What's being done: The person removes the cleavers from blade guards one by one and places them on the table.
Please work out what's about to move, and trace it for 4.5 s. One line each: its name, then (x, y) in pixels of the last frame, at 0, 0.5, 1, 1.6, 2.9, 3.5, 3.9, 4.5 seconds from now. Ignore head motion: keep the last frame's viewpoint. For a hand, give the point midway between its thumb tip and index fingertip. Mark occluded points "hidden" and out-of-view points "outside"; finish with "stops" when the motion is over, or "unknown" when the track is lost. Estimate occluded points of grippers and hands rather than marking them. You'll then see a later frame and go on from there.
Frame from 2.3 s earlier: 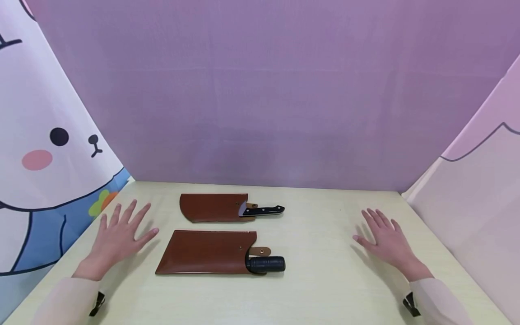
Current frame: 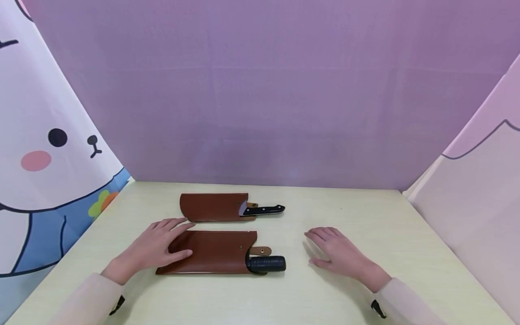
left hand: (191, 238) (202, 245) (212, 249) (220, 254) (221, 257) (220, 257) (220, 257) (221, 253)
right hand: (306, 247) (292, 257) (277, 263) (261, 265) (256, 268) (256, 267) (257, 267) (259, 264)

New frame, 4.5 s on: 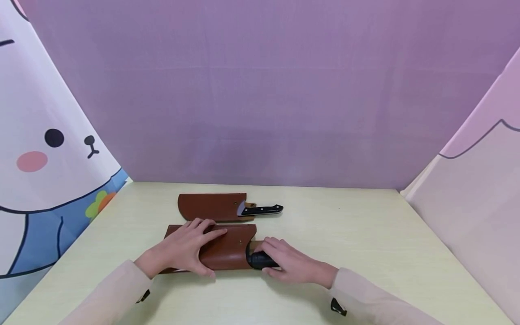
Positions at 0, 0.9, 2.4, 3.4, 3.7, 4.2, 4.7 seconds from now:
black-bladed cleaver: (256, 260) (257, 260) (255, 255) (258, 251) (260, 251) (264, 249) (269, 250)
rectangular brown leather blade guard: (210, 249) (209, 249) (207, 250) (203, 250) (203, 251) (200, 250) (199, 251)
left hand: (219, 253) (219, 254) (218, 254) (212, 254) (213, 254) (211, 254) (208, 255)
right hand: (257, 264) (261, 263) (272, 264) (282, 263) (287, 263) (294, 263) (301, 263)

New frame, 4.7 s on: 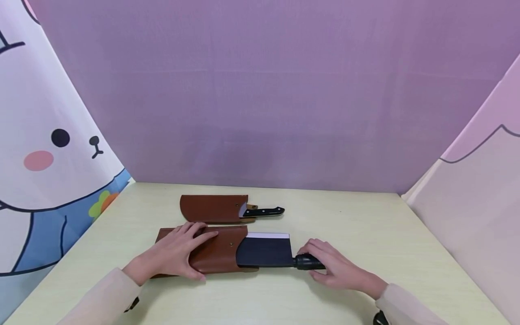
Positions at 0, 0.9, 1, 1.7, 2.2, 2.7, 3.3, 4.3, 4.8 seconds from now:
black-bladed cleaver: (271, 251) (279, 251) (281, 251) (288, 251) (291, 251) (295, 249) (304, 250) (320, 252) (323, 255)
right hand: (303, 265) (312, 265) (314, 266) (321, 266) (325, 266) (328, 265) (338, 266) (356, 268) (359, 271)

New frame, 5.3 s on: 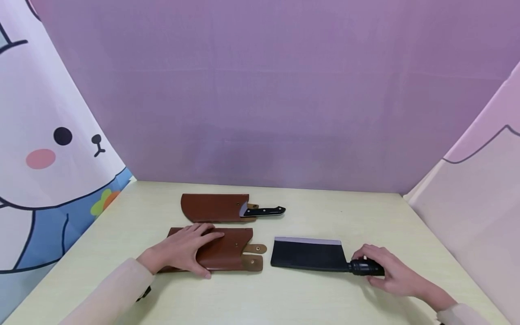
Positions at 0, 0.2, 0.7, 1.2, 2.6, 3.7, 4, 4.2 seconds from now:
left hand: (216, 255) (216, 255) (216, 255) (216, 255) (214, 244) (217, 219) (218, 213) (218, 209)
right hand: (360, 271) (359, 270) (358, 267) (357, 263) (349, 249) (298, 231) (288, 225) (283, 220)

